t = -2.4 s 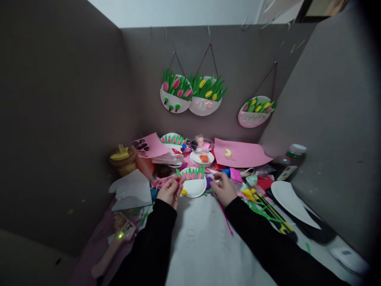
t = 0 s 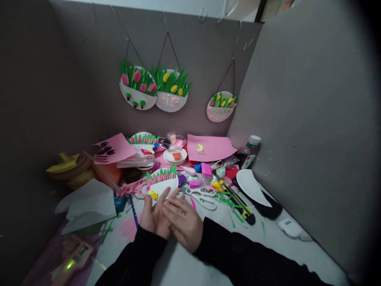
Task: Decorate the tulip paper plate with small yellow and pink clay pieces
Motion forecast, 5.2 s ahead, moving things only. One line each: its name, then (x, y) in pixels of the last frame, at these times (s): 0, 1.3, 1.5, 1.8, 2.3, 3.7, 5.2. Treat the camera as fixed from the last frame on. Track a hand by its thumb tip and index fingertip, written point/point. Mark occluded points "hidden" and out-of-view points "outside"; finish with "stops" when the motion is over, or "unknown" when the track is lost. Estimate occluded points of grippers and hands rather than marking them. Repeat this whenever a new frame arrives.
magenta clay lump: hidden (166, 209) (158, 211) (158, 211) hidden hidden (172, 207)
left hand: (148, 192)/(169, 186) (145, 198)/(166, 190) (140, 197)/(161, 187) (137, 197)/(159, 185) (136, 197)/(159, 184) (133, 207)/(149, 185) (155, 197)/(175, 192)
right hand: (171, 225)/(162, 211) (162, 252)/(159, 211) (164, 253)/(158, 215) (164, 251)/(157, 216) (165, 246)/(161, 211) (163, 284)/(157, 220) (176, 211)/(175, 208)

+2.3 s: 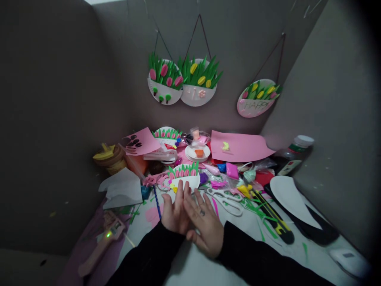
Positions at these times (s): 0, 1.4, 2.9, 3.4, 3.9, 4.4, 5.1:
magenta clay lump: hidden hidden (193, 203) (186, 210) (181, 207) (184, 211) (185, 211)
left hand: (161, 188)/(181, 178) (158, 198)/(172, 179) (177, 191)/(196, 189) (169, 191)/(186, 185) (165, 194)/(182, 185) (164, 195)/(180, 185) (166, 193)/(185, 186)
right hand: (186, 241)/(183, 206) (184, 276)/(179, 214) (198, 209)/(196, 206) (185, 239)/(187, 198) (185, 249)/(183, 203) (182, 250)/(182, 204) (185, 244)/(186, 198)

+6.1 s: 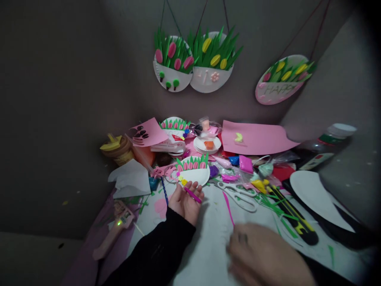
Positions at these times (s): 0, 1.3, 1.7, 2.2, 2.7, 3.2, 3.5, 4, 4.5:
magenta clay lump: (193, 195) (203, 201) (207, 201) (208, 203) (207, 205) hidden hidden hidden (205, 207)
pink sculpting tool: (229, 210) (238, 190) (235, 197) (234, 198) (235, 199) (233, 195) (232, 194) (232, 206) (228, 201)
left hand: (181, 182)/(190, 182) (208, 194)/(204, 192) (212, 197)/(208, 192) (213, 198)/(211, 193) (212, 197)/(211, 192) (208, 193)/(211, 189) (208, 193)/(211, 198) (209, 194)/(211, 198) (204, 189)/(220, 194)

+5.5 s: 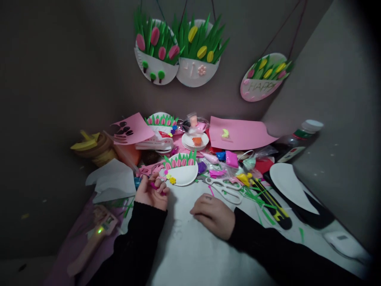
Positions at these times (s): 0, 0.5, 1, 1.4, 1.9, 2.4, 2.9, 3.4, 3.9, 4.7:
left hand: (147, 173)/(156, 174) (148, 176)/(156, 175) (149, 175)/(157, 174) (150, 176)/(158, 174) (149, 176)/(157, 175) (151, 176)/(159, 175) (152, 176)/(159, 175) (153, 176)/(160, 175) stops
right hand: (197, 214)/(191, 213) (183, 201)/(180, 202) (190, 207)/(178, 207) (190, 208)/(179, 205) (184, 212)/(184, 212) (185, 200)/(179, 200) (188, 204)/(177, 202) (187, 206)/(179, 205) (190, 206)/(182, 206) (179, 205)/(178, 206)

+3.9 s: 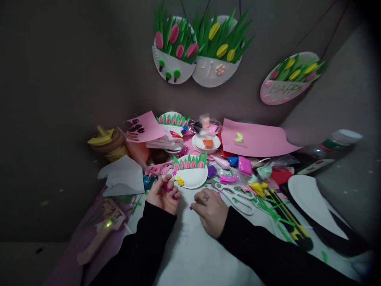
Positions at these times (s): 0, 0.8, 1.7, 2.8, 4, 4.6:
magenta clay lump: (167, 188) (169, 189) (170, 190) (169, 190) (168, 189) (176, 189)
left hand: (163, 176)/(170, 176) (164, 177)/(171, 178) (158, 177)/(167, 176) (159, 177)/(167, 176) (159, 177)/(167, 176) (174, 184)/(170, 177)
right hand: (198, 210)/(189, 209) (186, 208)/(186, 208) (197, 205)/(186, 199) (195, 211)/(184, 206) stops

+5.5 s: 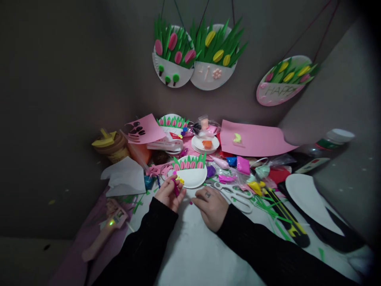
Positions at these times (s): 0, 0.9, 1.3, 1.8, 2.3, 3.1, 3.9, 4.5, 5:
magenta clay lump: (176, 188) (175, 188) (175, 187) (175, 189) hidden hidden hidden (187, 200) (186, 200)
tiny magenta clay piece: (191, 203) (191, 203) (191, 203) (191, 203) (196, 198) (197, 198) (198, 195) (199, 197) hidden
left hand: (175, 180)/(175, 176) (174, 179)/(174, 176) (174, 180)/(175, 176) (176, 180)/(176, 179) (196, 193)/(195, 196) (199, 195)/(197, 202) (194, 191)/(193, 197) (199, 195)/(199, 200) (196, 193)/(197, 195)
right hand: (201, 205)/(192, 201) (198, 209)/(188, 205) (198, 211)/(187, 205) (200, 201)/(189, 195) (200, 197)/(195, 190) (201, 198)/(198, 198) (206, 197)/(201, 194) (203, 199)/(198, 192) (203, 199)/(197, 196)

